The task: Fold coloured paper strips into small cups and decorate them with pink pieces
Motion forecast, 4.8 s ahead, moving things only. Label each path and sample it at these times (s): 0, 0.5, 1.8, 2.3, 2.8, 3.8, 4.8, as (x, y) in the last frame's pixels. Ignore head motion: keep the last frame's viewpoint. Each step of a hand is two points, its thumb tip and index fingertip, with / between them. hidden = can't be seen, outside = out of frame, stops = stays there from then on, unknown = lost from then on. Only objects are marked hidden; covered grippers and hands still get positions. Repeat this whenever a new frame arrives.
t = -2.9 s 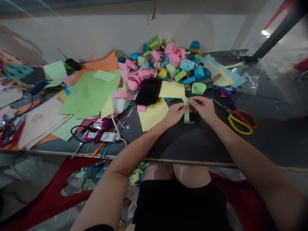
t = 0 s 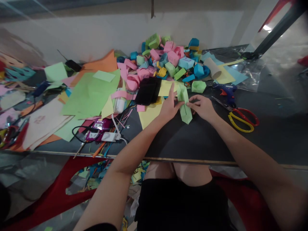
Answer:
green folded paper strip: (184, 104) (183, 112) (186, 115) (186, 113) (186, 112) (187, 118) (188, 108)
left hand: (185, 101)/(181, 88) (179, 109)/(182, 109) (180, 115)/(181, 114) (183, 120)/(183, 119) (182, 115)/(183, 113) (184, 123)/(183, 121) (179, 117)/(183, 118)
right hand: (184, 104)/(188, 103) (187, 111)/(182, 111) (189, 119)/(187, 119) (190, 117)/(188, 116) (188, 114)/(184, 116) (190, 123)/(189, 125) (190, 118)/(189, 123)

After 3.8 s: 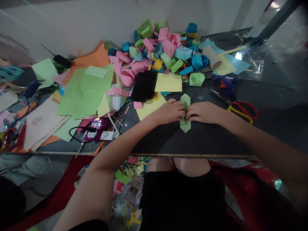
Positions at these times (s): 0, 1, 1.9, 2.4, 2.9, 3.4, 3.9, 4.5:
green folded paper strip: (185, 114) (186, 103) (184, 111) (182, 111) (186, 110) (187, 116) (185, 103) (184, 101)
left hand: (183, 119)/(181, 117) (176, 113)/(181, 114) (181, 116)/(179, 116) (180, 118)/(179, 119) (181, 124)/(181, 123) (177, 127)/(181, 119) (176, 115)/(181, 110) (185, 116)/(183, 110)
right hand: (188, 118)/(188, 121) (188, 113)/(188, 118) (188, 115)/(186, 119) (188, 117)/(189, 121) (191, 121)/(187, 120) (193, 126)/(189, 117) (192, 116)/(189, 107) (191, 113)/(188, 108)

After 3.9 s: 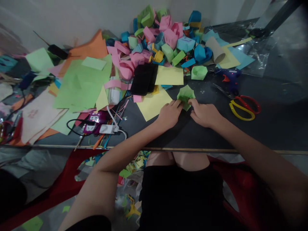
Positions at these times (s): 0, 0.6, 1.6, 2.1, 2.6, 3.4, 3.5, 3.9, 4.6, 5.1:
green folded paper strip: (186, 98) (185, 95) (187, 92) stops
left hand: (176, 109)/(182, 105) (186, 111)/(183, 104) (182, 103)/(180, 106) (181, 97)/(181, 91) (185, 102)/(185, 100) (185, 100)/(183, 104) (185, 100)/(182, 104) (185, 101)/(181, 105) (186, 101)/(182, 104) (185, 103)/(184, 103)
right hand: (193, 110)/(190, 102) (192, 108)/(189, 102) (193, 108)/(189, 99) (187, 100)/(189, 88) (186, 103)/(188, 98) (187, 100)/(188, 103) stops

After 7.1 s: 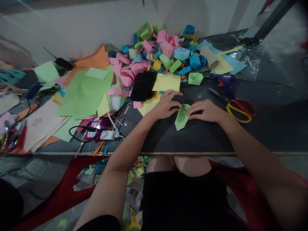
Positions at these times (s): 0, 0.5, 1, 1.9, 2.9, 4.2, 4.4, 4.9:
green folded paper strip: (182, 116) (184, 123) (183, 124) (186, 113) (184, 107) (184, 102) stops
left hand: (177, 108)/(180, 109) (181, 122)/(181, 119) (182, 124)/(180, 119) (180, 118)/(189, 109) (180, 110)/(177, 112) (182, 107)/(182, 107) stops
right hand: (188, 117)/(186, 117) (187, 118)/(185, 121) (186, 120)/(185, 124) (191, 118)/(187, 116) (187, 111)/(186, 104) (186, 106)/(190, 109) (187, 106)/(189, 108) (187, 104)/(189, 107)

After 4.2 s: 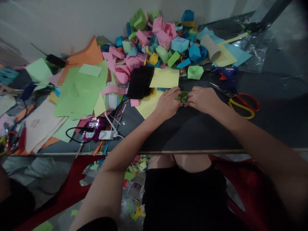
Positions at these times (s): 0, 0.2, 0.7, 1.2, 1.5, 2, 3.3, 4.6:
left hand: (181, 103)/(181, 104) (182, 102)/(182, 102) (183, 102)/(181, 103) (185, 102)/(182, 103) (184, 102)/(183, 104) (186, 106)/(184, 98) (182, 105)/(181, 93) (184, 102)/(182, 107)
right hand: (185, 102)/(189, 105) (186, 102)/(189, 105) (187, 100)/(189, 104) (187, 100)/(189, 104) (186, 99)/(188, 102) (187, 100)/(184, 95) (181, 105)/(178, 102) (183, 102)/(181, 104)

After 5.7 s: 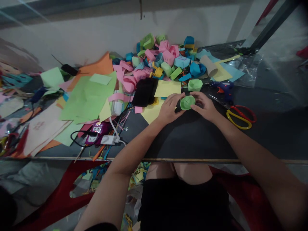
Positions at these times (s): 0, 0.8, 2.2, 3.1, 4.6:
green folded paper strip: (187, 103) (181, 99) (181, 106) (180, 102) (183, 106)
small green paper cup: (195, 85) (195, 85) (186, 104) (183, 101) (186, 106)
left hand: (185, 109)/(185, 93) (185, 109)/(172, 85) (183, 112)/(184, 96) (186, 110)/(185, 89) (190, 118)/(186, 92)
right hand: (190, 106)/(188, 94) (192, 95)/(192, 89) (182, 113)/(186, 87) (187, 101)/(182, 90) (198, 92)/(184, 94)

